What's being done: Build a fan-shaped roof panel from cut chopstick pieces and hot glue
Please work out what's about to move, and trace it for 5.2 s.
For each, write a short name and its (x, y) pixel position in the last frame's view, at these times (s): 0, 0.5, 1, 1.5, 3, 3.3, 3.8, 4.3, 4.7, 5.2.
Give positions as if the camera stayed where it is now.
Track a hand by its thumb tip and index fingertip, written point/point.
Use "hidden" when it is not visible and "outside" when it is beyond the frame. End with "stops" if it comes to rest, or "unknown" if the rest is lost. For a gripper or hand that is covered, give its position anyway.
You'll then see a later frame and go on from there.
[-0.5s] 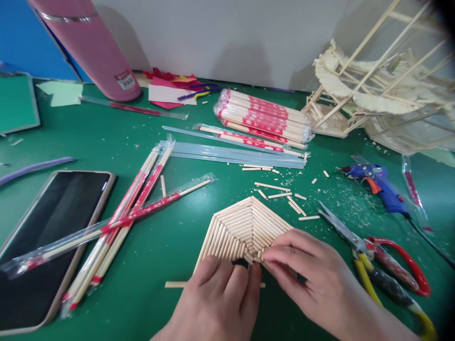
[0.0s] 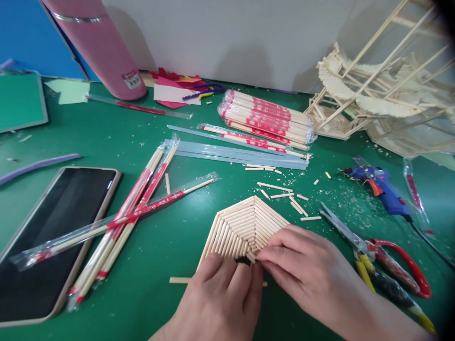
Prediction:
left hand: (253, 290)/(260, 271) (252, 288)/(259, 273) (254, 290)/(262, 270) (255, 287)/(262, 271) (253, 289)/(256, 280) stops
right hand: (270, 260)/(266, 272) (267, 260)/(257, 266) (266, 258)/(258, 267) (268, 258)/(257, 262) (269, 261)/(263, 268) (274, 257)/(270, 268) (265, 257)/(265, 267) (265, 258)/(265, 269) (264, 255)/(265, 267) (270, 263)/(262, 265)

